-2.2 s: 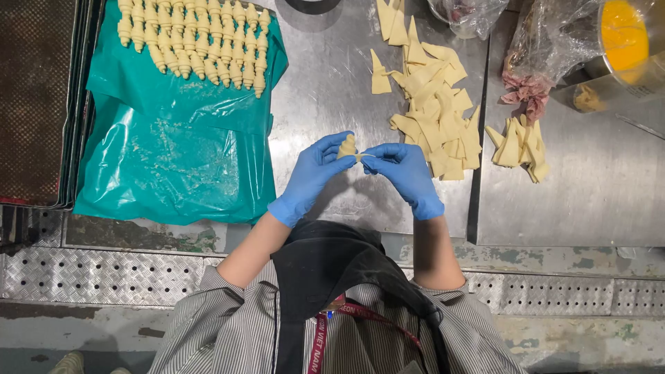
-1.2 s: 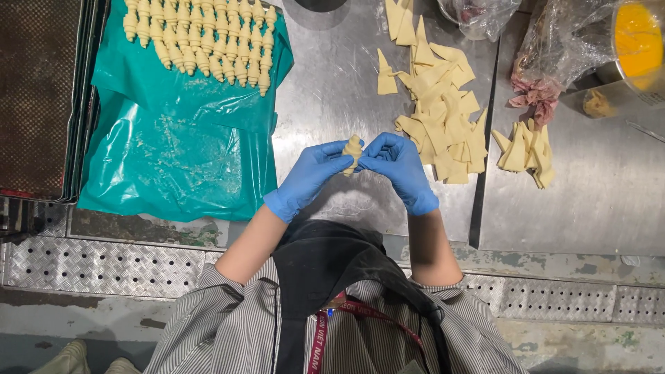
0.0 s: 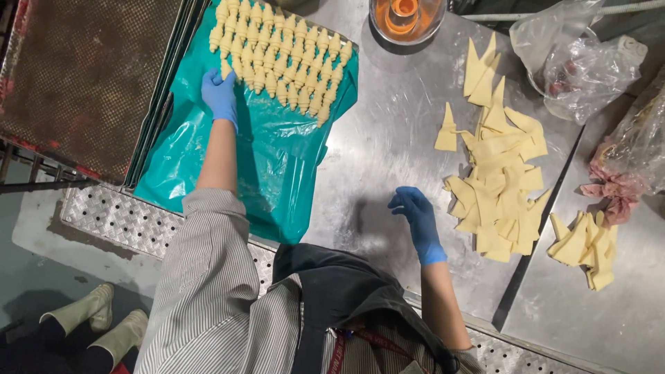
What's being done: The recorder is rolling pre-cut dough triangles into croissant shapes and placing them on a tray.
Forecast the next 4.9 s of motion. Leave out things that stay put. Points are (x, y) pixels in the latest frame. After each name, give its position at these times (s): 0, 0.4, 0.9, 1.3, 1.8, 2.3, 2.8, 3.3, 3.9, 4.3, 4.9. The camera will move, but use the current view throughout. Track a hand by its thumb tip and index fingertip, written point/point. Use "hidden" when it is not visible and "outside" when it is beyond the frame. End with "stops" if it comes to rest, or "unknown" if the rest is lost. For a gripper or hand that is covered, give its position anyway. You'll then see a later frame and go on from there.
pale croissant dough piece: (447, 132) (447, 132) (447, 132) (449, 145) (379, 224) (386, 258) (386, 262) (384, 246) (374, 232) (371, 232) (374, 237)
left hand: (235, 71)/(221, 65) (226, 68)/(206, 62) (349, 177)/(347, 168) (363, 180)/(365, 171) (373, 208)/(379, 205) (377, 246)/(379, 243) (374, 245)/(377, 247) (370, 246)/(371, 247) (363, 243)/(363, 245) (366, 244)/(355, 257) (359, 244)/(358, 239)
right hand: (402, 196)/(397, 192) (431, 183)/(432, 177) (459, 148)/(460, 146) (452, 141)/(453, 139) (400, 213)/(394, 213) (379, 220)/(373, 215) (385, 210)/(379, 206) (394, 182)/(385, 179) (383, 170)/(378, 170) (382, 175)/(395, 158) (364, 246)/(367, 242)

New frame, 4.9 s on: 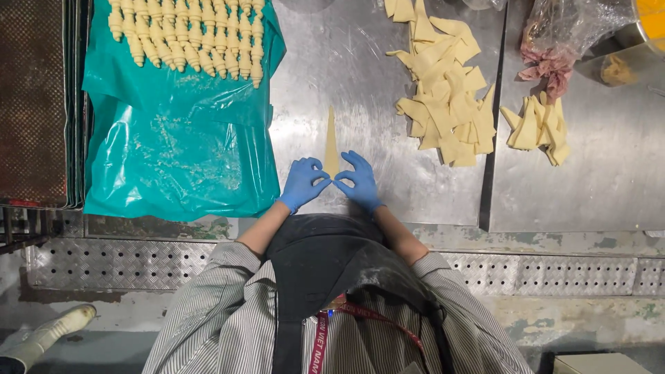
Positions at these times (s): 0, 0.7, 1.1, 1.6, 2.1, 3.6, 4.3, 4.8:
pale croissant dough piece: (331, 154) (332, 147) (333, 145) (332, 138) (332, 136) (349, 148) (353, 146) (352, 141)
left hand: (330, 183)/(327, 179) (325, 172)/(323, 170) (329, 172)/(327, 169) (331, 161)/(328, 157) (334, 159)/(332, 157) (347, 153)/(347, 136) (355, 154)/(355, 133) (359, 155)/(358, 135)
right hand: (335, 183)/(337, 178) (342, 174)/(343, 170) (336, 172)/(340, 167) (334, 163)/(337, 160) (335, 154)/(338, 151) (367, 154)/(364, 149) (368, 152)/(370, 144) (365, 153)/(366, 144)

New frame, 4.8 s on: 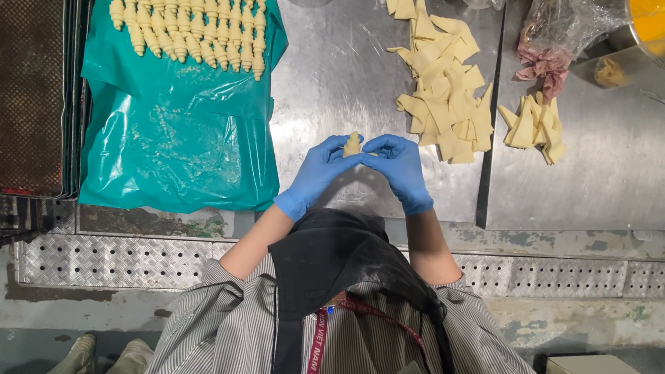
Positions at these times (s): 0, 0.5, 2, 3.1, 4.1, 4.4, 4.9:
pale croissant dough piece: (352, 146) (351, 146) (127, 73) (108, 43) stops
pale croissant dough piece: hidden hidden hidden hidden (462, 167) (486, 209) (466, 185)
left hand: (358, 160)/(357, 140) (347, 157)/(348, 131) (135, 75)/(116, 72) (367, 105)/(363, 115) (349, 183)/(350, 183) (460, 199)/(458, 192) (477, 207)/(477, 193)
right hand: (364, 158)/(365, 150) (368, 156)/(363, 149) (366, 173)/(360, 166) (486, 199)/(481, 193) (461, 158)/(462, 153) (493, 207)/(495, 201) (484, 182)/(466, 179)

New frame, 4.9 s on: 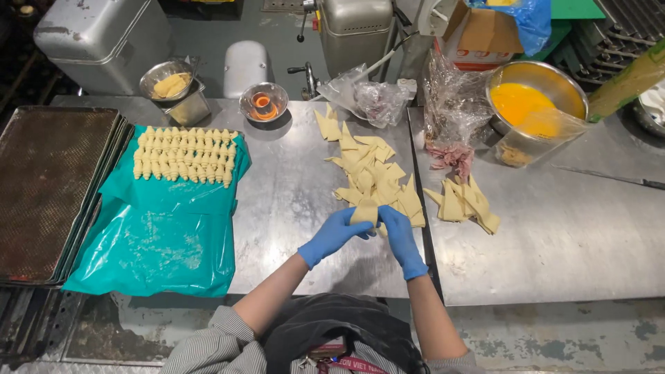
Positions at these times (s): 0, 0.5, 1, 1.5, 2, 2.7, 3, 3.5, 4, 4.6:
pale croissant dough piece: (365, 214) (307, 200) (286, 202) (282, 220) (289, 227) (283, 209) (281, 209) (280, 209) (280, 209) (279, 204)
left hand: (368, 224)/(374, 218) (316, 210)/(321, 213) (295, 216)/(302, 220) (292, 237)/(298, 243) (306, 242)/(312, 253) (293, 233)/(292, 230) (289, 227)/(285, 225) (291, 227)/(287, 228) (285, 226)/(283, 225) (286, 218)/(284, 219)
right hand: (383, 211)/(374, 215) (301, 192)/(296, 191) (272, 177)/(272, 181) (264, 188)/(265, 192) (268, 198)/(269, 193) (299, 229)/(297, 223) (294, 228)/(294, 224) (295, 225)/(296, 222) (290, 222)/(293, 216) (287, 216)/(290, 214)

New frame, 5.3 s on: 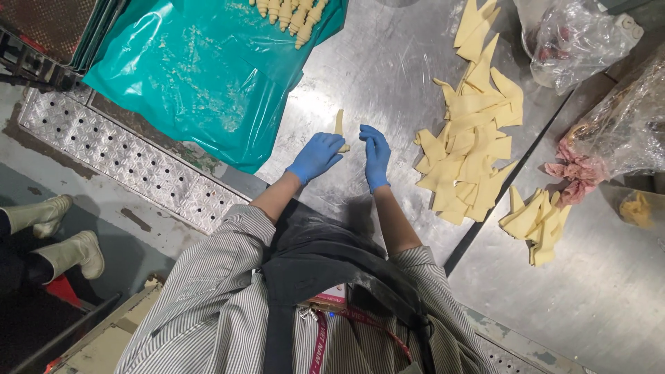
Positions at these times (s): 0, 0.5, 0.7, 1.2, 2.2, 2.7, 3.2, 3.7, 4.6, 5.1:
pale croissant dough piece: (340, 137) (345, 131) (338, 133) (319, 127) (305, 119) (297, 107) (300, 107) (304, 117) (310, 53) (290, 54)
left hand: (341, 157)/(344, 141) (340, 120)/(350, 113) (334, 128)/(345, 114) (310, 119)/(330, 113) (298, 131)/(321, 110) (292, 113)/(314, 94) (292, 108)/(316, 98) (287, 125)/(309, 120) (312, 60)/(302, 48) (327, 158)/(323, 163)
right hand: (368, 137)/(361, 135) (356, 136)/(356, 130) (347, 139)/(351, 130) (330, 141)/(341, 134) (307, 133)/(322, 127) (303, 129)/(309, 119) (313, 123)/(321, 115) (319, 126)/(332, 128) (366, 190)/(368, 179) (417, 194)/(421, 188)

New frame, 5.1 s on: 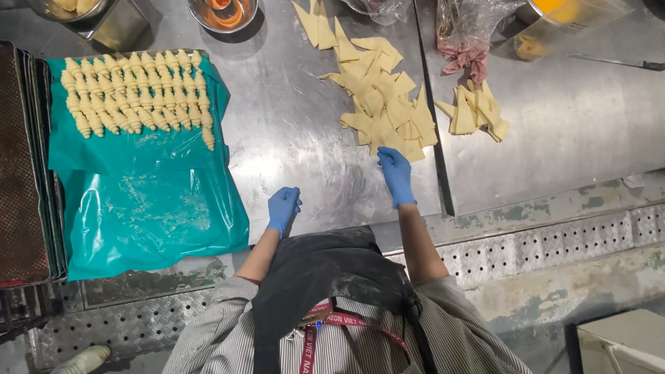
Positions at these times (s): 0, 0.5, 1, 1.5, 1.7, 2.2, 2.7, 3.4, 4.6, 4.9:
pale dough triangle: hidden hidden hidden hidden hidden (391, 99) (336, 143) (318, 179) (308, 188) (306, 191)
left hand: (298, 189)/(299, 195) (299, 191)/(303, 205) (296, 189)/(299, 203) (295, 188)/(299, 204) (293, 188)/(298, 203) (288, 188)/(293, 201) (339, 143)/(350, 142) (331, 195)/(335, 197) (324, 204)/(328, 207) (322, 206)/(328, 211)
right hand: (380, 155)/(380, 149) (384, 123)/(392, 119) (393, 124)/(405, 116) (398, 123)/(402, 120) (398, 122)/(402, 117) (384, 100)/(384, 91) (358, 153)/(359, 137) (312, 175)/(309, 175) (284, 150)/(284, 153) (280, 157)/(276, 147)

